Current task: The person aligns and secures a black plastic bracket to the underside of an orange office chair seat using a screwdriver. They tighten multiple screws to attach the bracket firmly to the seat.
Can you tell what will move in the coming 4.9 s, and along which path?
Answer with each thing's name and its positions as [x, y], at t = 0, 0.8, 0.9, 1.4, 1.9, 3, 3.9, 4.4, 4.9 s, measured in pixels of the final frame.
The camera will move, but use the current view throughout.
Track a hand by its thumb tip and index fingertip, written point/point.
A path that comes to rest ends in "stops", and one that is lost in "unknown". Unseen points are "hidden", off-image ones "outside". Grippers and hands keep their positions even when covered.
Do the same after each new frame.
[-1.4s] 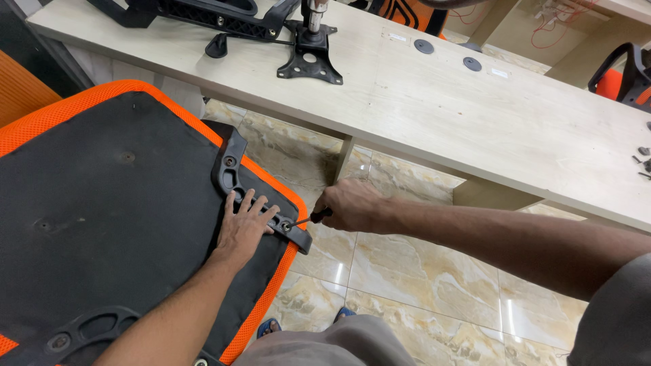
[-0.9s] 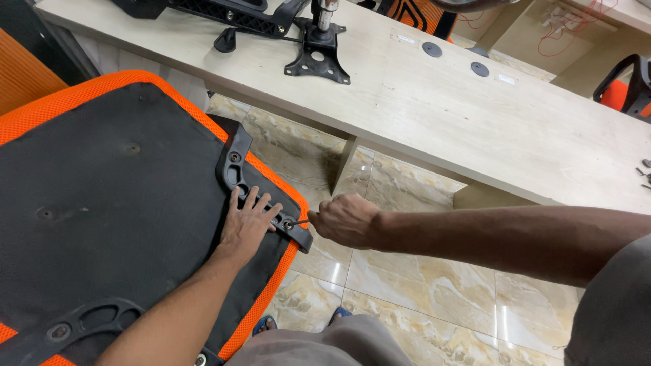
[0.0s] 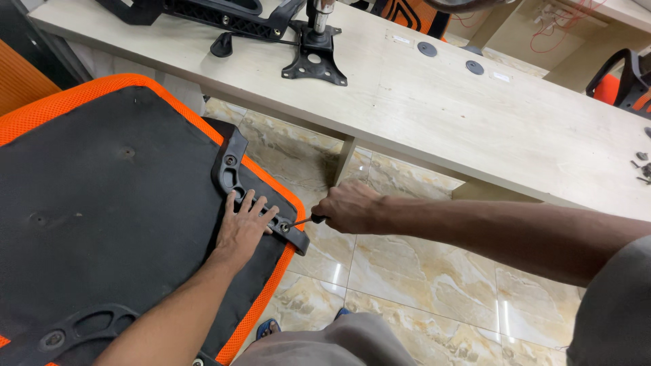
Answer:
right hand: [325, 215]/[325, 217] [325, 207]/[326, 211] [324, 209]/[322, 210] [325, 210]/[326, 211] [324, 222]/[329, 210] [315, 214]/[327, 216] [330, 222]/[323, 213] [333, 226]/[314, 218] [333, 233]/[320, 222]

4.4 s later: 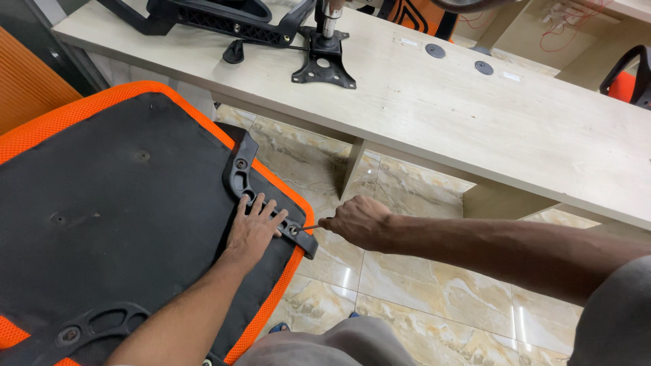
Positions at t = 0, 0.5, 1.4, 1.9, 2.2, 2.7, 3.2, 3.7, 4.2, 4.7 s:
orange chair seat with black underside and brackets: [128, 224] [128, 224] [131, 223] [150, 240] [168, 236] [163, 246] [172, 251] [252, 246] [352, 250] [479, 292]
black-handled screwdriver: [324, 225] [333, 227] [359, 257] [327, 224] [311, 193] [304, 199] [302, 191] [377, 205] [495, 247] [623, 290]
left hand: [275, 232]/[284, 210] [273, 231]/[283, 208] [279, 234]/[273, 212] [220, 263]/[196, 244] [115, 309]/[41, 328] [58, 353]/outside [42, 356]/outside [124, 339]/outside [233, 305]/[216, 324] [357, 279]/[360, 285]
right hand: [343, 227]/[324, 219] [343, 234]/[330, 224] [359, 269]/[361, 271] [317, 241]/[318, 232] [303, 207]/[307, 200] [287, 200]/[293, 214] [284, 193]/[287, 207] [368, 216]/[362, 224] [494, 256]/[467, 258] [639, 311]/[594, 300]

